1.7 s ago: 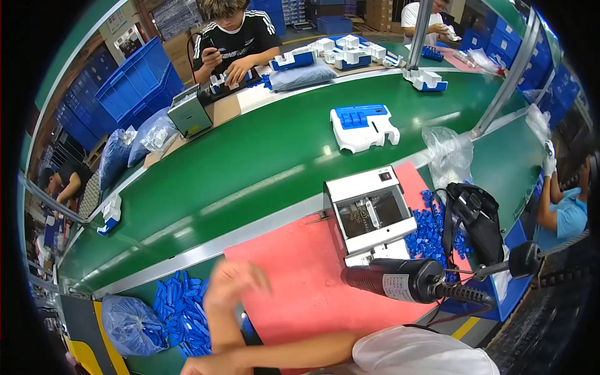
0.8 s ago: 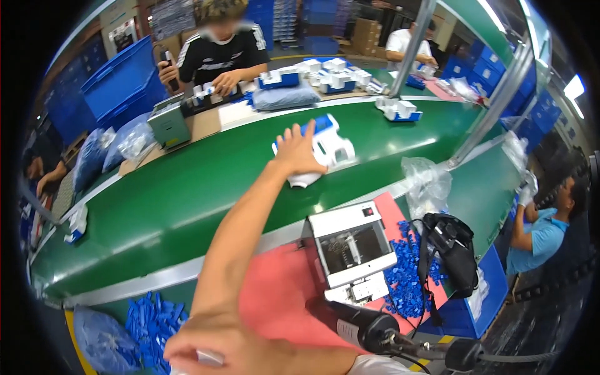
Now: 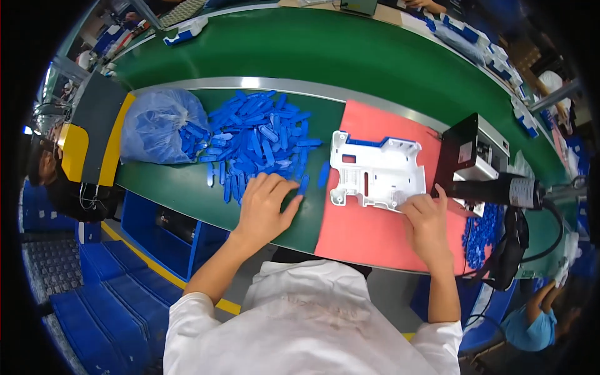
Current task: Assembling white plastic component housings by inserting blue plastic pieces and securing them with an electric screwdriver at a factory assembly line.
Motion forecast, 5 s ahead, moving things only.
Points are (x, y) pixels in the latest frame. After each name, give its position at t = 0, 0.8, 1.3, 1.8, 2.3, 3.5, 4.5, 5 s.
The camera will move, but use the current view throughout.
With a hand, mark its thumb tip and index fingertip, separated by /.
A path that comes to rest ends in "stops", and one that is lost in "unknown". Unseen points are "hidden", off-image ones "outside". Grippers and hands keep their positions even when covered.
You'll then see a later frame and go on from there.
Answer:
long blue plastic strip: (304, 185) hidden hidden (303, 197) (317, 222) (370, 191) (363, 188) (376, 186)
black electric screwdriver: (497, 190) (497, 190) (497, 190) (497, 190) (497, 190) (497, 190) (512, 211) (524, 218)
left hand: (298, 202)/(297, 190) (300, 208)/(298, 195) (301, 212)/(304, 202) (293, 208)/(297, 195) (320, 230)/(323, 220) (342, 216)/(342, 201) (345, 209)/(360, 194) (360, 208)/(375, 193)
right hand: (407, 216)/(402, 209) (461, 235)/(467, 233) (457, 234)/(463, 233) (457, 232)/(460, 229) (379, 199)/(378, 192) (377, 189)/(377, 178) (494, 189)/(519, 189) (511, 192)/(532, 193)

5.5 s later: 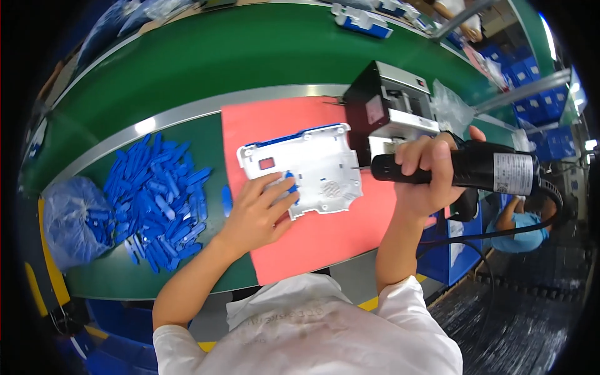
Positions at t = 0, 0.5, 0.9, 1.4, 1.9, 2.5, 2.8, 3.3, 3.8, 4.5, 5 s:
black electric screwdriver: (461, 170) (370, 146) (361, 148) (362, 146) (360, 147) (356, 144) (358, 141) (488, 175) (471, 161) (471, 161) (377, 147)
left hand: (285, 218)/(294, 197) (290, 217)/(295, 198) (291, 217)/(298, 197) (291, 217)/(298, 198) (291, 218)/(298, 198) (291, 217)/(296, 198) (291, 216)/(296, 197) (285, 217)/(294, 198) (285, 216)/(293, 196) (285, 217)/(291, 192) (292, 219)/(299, 181)
right hand: (436, 144)/(469, 117) (310, 138)/(346, 102) (307, 139)/(340, 103) (309, 138)/(344, 100) (306, 139)/(340, 104) (303, 139)/(328, 106) (301, 137)/(322, 110) (471, 145)/(497, 141) (439, 140)/(463, 128) (442, 142)/(466, 131) (318, 147)/(348, 115)

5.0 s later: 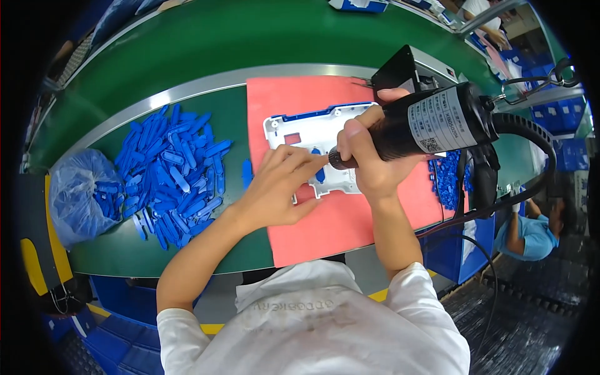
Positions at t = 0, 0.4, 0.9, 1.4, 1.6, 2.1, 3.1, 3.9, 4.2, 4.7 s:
black electric screwdriver: (412, 127) (403, 130) (403, 150) (515, 174) (501, 152) (499, 162) (528, 161) (499, 157) (474, 174) (406, 135)
left hand: (314, 199)/(324, 160) (314, 199)/(321, 165) (314, 202)/(320, 166) (311, 198)/(321, 168) (309, 198)/(317, 168) (310, 199)/(317, 171) (311, 201)/(320, 162) stops
right hand: (351, 122)/(383, 92) (341, 127)/(372, 96) (332, 143)/(357, 120) (503, 140)/(527, 139) (479, 127)/(503, 123) (476, 138)/(500, 130) (528, 128)/(550, 136) (476, 134)/(501, 127) (436, 148)/(475, 119) (343, 129)/(379, 94)

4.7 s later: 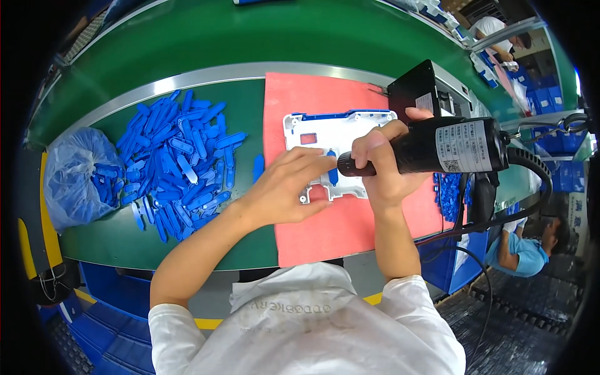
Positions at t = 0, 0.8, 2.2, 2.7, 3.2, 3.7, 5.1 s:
black electric screwdriver: (427, 148) (418, 168) (435, 176) (429, 176) (425, 175) (525, 160) (494, 190)
left hand: (323, 201)/(332, 164) (323, 201)/(334, 164) (325, 202)/(339, 180) (326, 202)/(336, 182) (329, 201)/(338, 176) (324, 202)/(333, 162) (322, 199)/(331, 162)
right hand: (367, 135)/(406, 106) (348, 150)/(382, 128) (378, 159)/(416, 130) (374, 159)/(410, 131) (374, 161)/(412, 134) (524, 133)/(540, 144) (476, 167)/(503, 149)

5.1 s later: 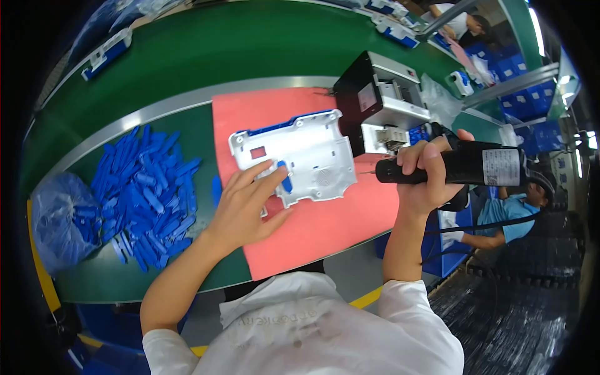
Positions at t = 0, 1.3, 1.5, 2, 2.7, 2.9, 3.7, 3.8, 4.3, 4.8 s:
white plastic housing with blue panel: (294, 159) (294, 159) (294, 159) (294, 159) (294, 159) (294, 159) (294, 159) (294, 159) (294, 159) (317, 146)
black electric screwdriver: (456, 167) (469, 152) (449, 172) (373, 162) (365, 184) (363, 186) (356, 195) (359, 196) (370, 184) (473, 157)
left hand: (284, 209)/(285, 171) (281, 212)/(283, 174) (283, 211)/(287, 179) (288, 212)/(294, 190) (289, 213)/(292, 192) (289, 215)/(293, 192) (291, 213)/(291, 182) (290, 213)/(291, 182) (285, 210)/(286, 182) (285, 169)/(273, 161)
right hand: (430, 147)/(459, 123) (439, 133)/(464, 120) (423, 151)/(456, 123) (313, 160)/(345, 122) (311, 175)/(340, 145) (315, 178)/(354, 142) (314, 186)/(352, 153) (315, 186)/(350, 156) (310, 175)/(338, 151) (455, 140)/(468, 133)

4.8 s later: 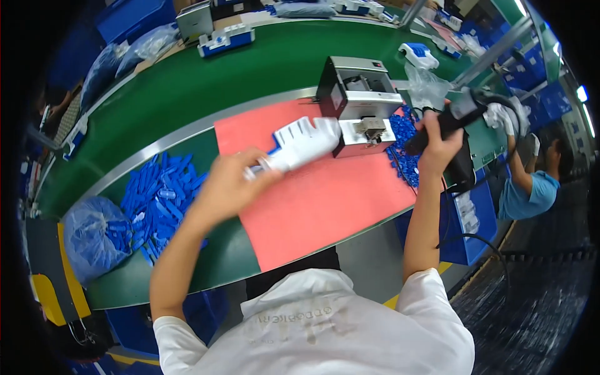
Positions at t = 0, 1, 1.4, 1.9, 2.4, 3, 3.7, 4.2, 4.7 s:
white plastic housing with blue panel: (295, 147) (150, 117) stops
black electric screwdriver: (446, 123) (420, 95) stops
left hand: (270, 171)/(262, 167) (211, 166)/(208, 148) (226, 219)/(223, 203) (280, 301)/(278, 295) (258, 333)/(260, 326) (253, 340)/(252, 336) (262, 330)/(265, 322) (272, 320)/(274, 309) (312, 277)/(311, 265)
right hand: (425, 112)/(439, 102) (362, 159)/(364, 156) (361, 158)/(364, 158) (357, 160)/(362, 158) (360, 158)/(364, 158) (367, 134)/(370, 133) (356, 85)/(361, 85) (283, 136)/(285, 134) (286, 135)/(289, 131)

